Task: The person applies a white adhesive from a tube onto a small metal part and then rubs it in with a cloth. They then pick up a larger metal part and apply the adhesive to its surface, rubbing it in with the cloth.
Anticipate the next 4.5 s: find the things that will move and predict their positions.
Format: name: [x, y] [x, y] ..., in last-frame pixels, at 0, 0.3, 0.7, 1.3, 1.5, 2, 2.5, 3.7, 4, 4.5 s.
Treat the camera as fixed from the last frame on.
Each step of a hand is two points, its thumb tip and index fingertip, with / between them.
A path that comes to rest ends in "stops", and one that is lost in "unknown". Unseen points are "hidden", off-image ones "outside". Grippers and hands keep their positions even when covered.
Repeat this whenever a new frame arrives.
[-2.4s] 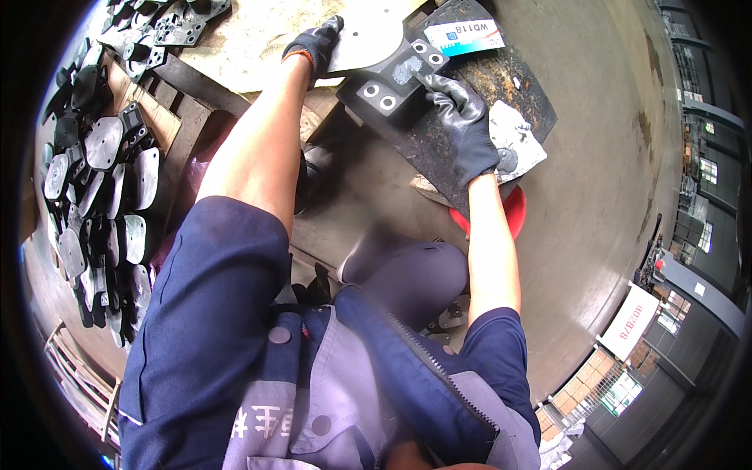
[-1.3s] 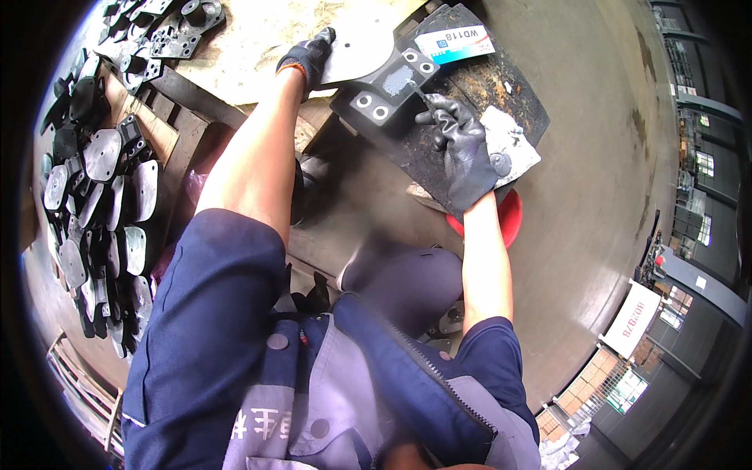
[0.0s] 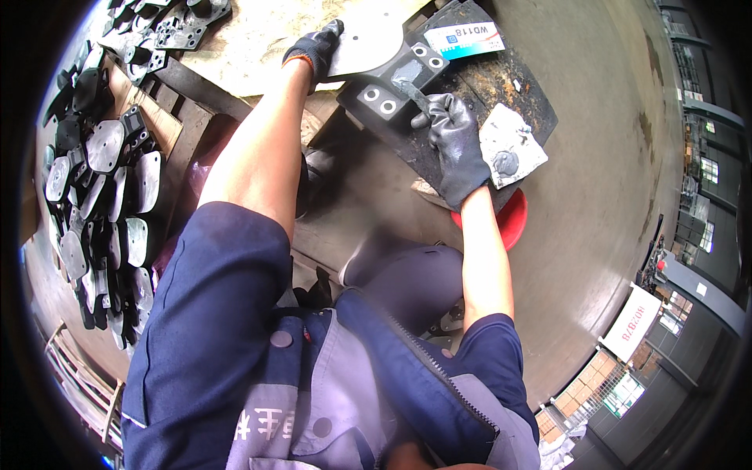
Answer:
metal bracket with oval plate and paste on its base: [377, 59] [378, 60] [376, 60] [379, 59] [377, 60] [378, 60] [378, 59] [379, 65] [134, 135] [69, 223]
thin metal spatula: [416, 95] [421, 89] [440, 78] [429, 79] [424, 88] [428, 92] [433, 86] [511, 138] [520, 127] [559, 167]
left hand: [321, 48]/[330, 32] [322, 54]/[331, 32] [325, 44]/[329, 31] [325, 41]/[331, 32] [325, 40]/[330, 32] [323, 48]/[328, 34] [326, 40]/[327, 36] [370, 36]/[360, 36] [150, 135]/[148, 133] [62, 230]/[69, 237]
right hand: [428, 109]/[428, 105] [433, 101]/[432, 97] [452, 94]/[447, 79] [443, 101]/[435, 84] [437, 105]/[429, 89] [441, 117]/[430, 97] [443, 104]/[436, 85] [505, 168]/[509, 140] [516, 164]/[520, 141] [554, 185]/[557, 166]

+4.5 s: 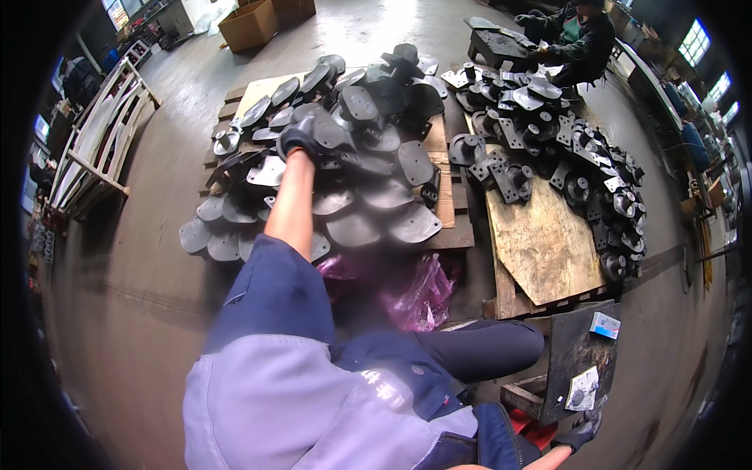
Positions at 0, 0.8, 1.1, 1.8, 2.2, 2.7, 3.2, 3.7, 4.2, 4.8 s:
metal bracket with oval plate and paste on its base: [322, 128] [333, 144] [375, 106] stops
dark metal bracket with oval plate: [571, 187] [571, 187] [571, 187] [571, 187] [571, 187] [564, 183] [571, 209] [531, 223] [531, 223] [513, 223]
thin metal spatula: [600, 404] [600, 398] [609, 401] [592, 414] [595, 421] [596, 417] stops
left hand: [310, 117]/[296, 125] [333, 148]/[339, 161] [395, 196]/[398, 210] [552, 236]/[548, 231] [575, 190]/[573, 183] [574, 189]/[574, 178] [569, 221]/[572, 215] [508, 247]/[510, 239] [539, 216]/[549, 203] [536, 232]/[534, 231]
right hand: [593, 412]/[599, 404] [593, 406]/[598, 398] [599, 407]/[601, 396] [584, 423]/[585, 417] [584, 425]/[589, 422] [588, 421]/[589, 417] [590, 415]/[591, 411] [588, 418]/[589, 416] [583, 424]/[584, 419] [584, 419]/[585, 413]

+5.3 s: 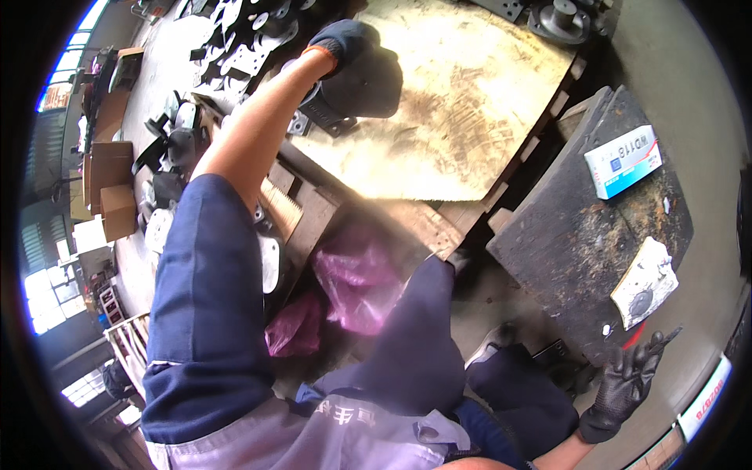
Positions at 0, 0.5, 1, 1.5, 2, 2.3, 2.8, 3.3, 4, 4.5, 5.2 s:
dark metal bracket with oval plate: [353, 87] [345, 72] [340, 86] [367, 97] [371, 194] [354, 175] [472, 195] [512, 225] [518, 226] [520, 215] [525, 217]
thin metal spatula: [670, 337] [666, 336] [671, 334] [670, 333] [669, 321] [659, 328] [647, 323] [658, 261] [626, 225] [574, 242] [557, 229]
left hand: [367, 59]/[367, 51] [395, 91]/[408, 69] [343, 49]/[340, 44] [337, 84]/[340, 99] [358, 222]/[341, 193] [349, 190]/[342, 181] [451, 218]/[440, 178] [488, 220]/[491, 203] [492, 220]/[493, 200] [503, 205]/[506, 188] [502, 212]/[519, 192]
right hand: [652, 359]/[654, 334] [648, 358]/[651, 333] [653, 357]/[655, 332] [654, 352]/[655, 328] [651, 346]/[655, 318] [642, 358]/[647, 323] [639, 354]/[633, 322] [651, 293]/[637, 267] [633, 256]/[617, 230] [586, 291]/[590, 255] [544, 299]/[569, 286]

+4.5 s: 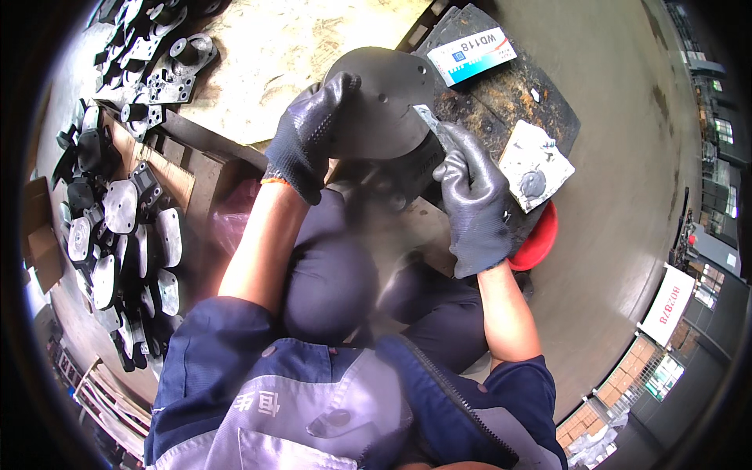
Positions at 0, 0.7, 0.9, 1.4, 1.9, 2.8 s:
thin metal spatula: [430, 121] [418, 122] [416, 123] [408, 136] [422, 122] [416, 122]
left hand: [346, 92]/[355, 87] [351, 103]/[363, 84] [353, 107]/[364, 81] [355, 92]/[362, 93] [352, 92]/[359, 85] [349, 80]/[356, 82]
right hand: [458, 165]/[450, 129] [423, 190]/[445, 173] [419, 186]/[435, 171] [433, 177]/[426, 148] [448, 166]/[439, 134] [448, 171]/[441, 151]

